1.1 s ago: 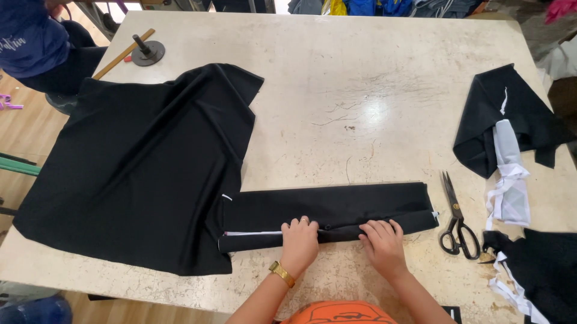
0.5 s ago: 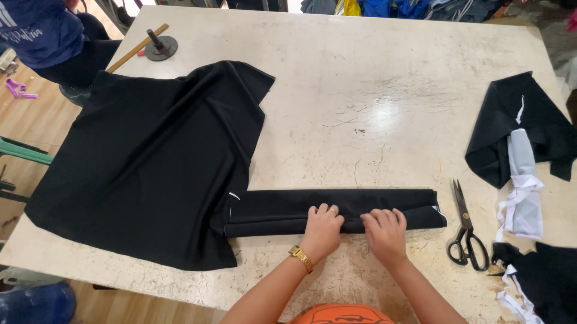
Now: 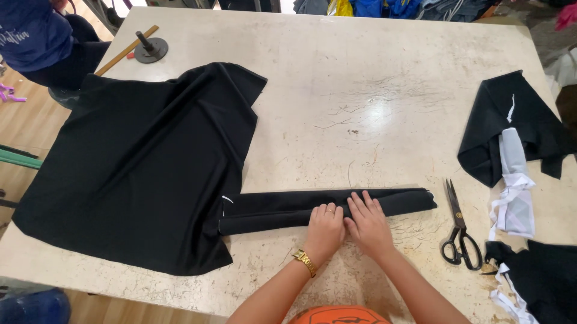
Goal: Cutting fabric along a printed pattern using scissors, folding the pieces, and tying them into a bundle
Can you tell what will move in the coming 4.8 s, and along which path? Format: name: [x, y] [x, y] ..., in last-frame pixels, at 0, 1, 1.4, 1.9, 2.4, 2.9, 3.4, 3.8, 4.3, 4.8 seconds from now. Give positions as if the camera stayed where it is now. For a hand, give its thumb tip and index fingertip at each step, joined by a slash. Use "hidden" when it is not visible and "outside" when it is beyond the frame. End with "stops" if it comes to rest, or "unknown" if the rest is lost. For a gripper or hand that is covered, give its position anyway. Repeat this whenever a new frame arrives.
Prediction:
rolled black fabric piece: [326, 210] [325, 225] [324, 225] [311, 240] [262, 234] [261, 236] [284, 238] [326, 237] [340, 269] [318, 230]
white fabric tie strip: [508, 297] [508, 297] [508, 297] [508, 297] [510, 290] [492, 273] [341, 233] [342, 258] [361, 279] [319, 237]
left hand: [341, 220]/[339, 218] [345, 239]/[331, 208] [332, 234]/[325, 219] [310, 244]/[308, 253] [259, 249]/[271, 241] [260, 251]/[271, 240] [287, 255]/[309, 239] [325, 267]/[334, 260] [338, 298]/[333, 283] [321, 256]/[322, 237]
right hand: [346, 218]/[348, 199] [333, 216]/[334, 191] [340, 229]/[343, 203] [465, 314]/[485, 299] [528, 293]/[530, 288] [488, 275]/[490, 272] [360, 235]/[352, 233] [347, 238]/[342, 245] [407, 263]/[401, 266] [370, 270]/[364, 269]

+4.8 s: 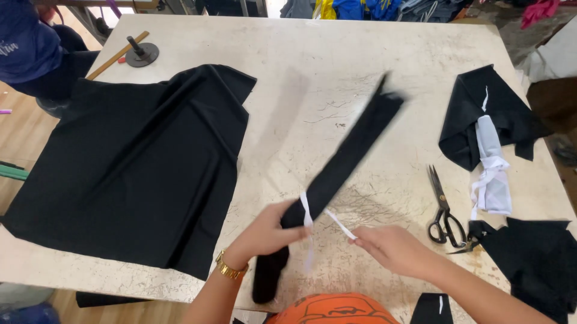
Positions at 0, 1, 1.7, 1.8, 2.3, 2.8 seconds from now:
rolled black fabric piece: [307, 207] [328, 240] [330, 243] [332, 243] [340, 233] [338, 232]
white fabric tie strip: [308, 214] [331, 229] [335, 243] [336, 239] [340, 233] [336, 232]
left hand: [310, 230]/[311, 214] [323, 234]/[325, 232] [329, 243]/[315, 245] [333, 245]/[315, 242] [331, 221]/[329, 231] [333, 236]/[329, 240]
right hand: [358, 244]/[352, 244] [337, 225]/[337, 234] [338, 232]/[341, 235] [339, 229]/[342, 235] [351, 219]/[347, 225] [340, 223]/[337, 230]

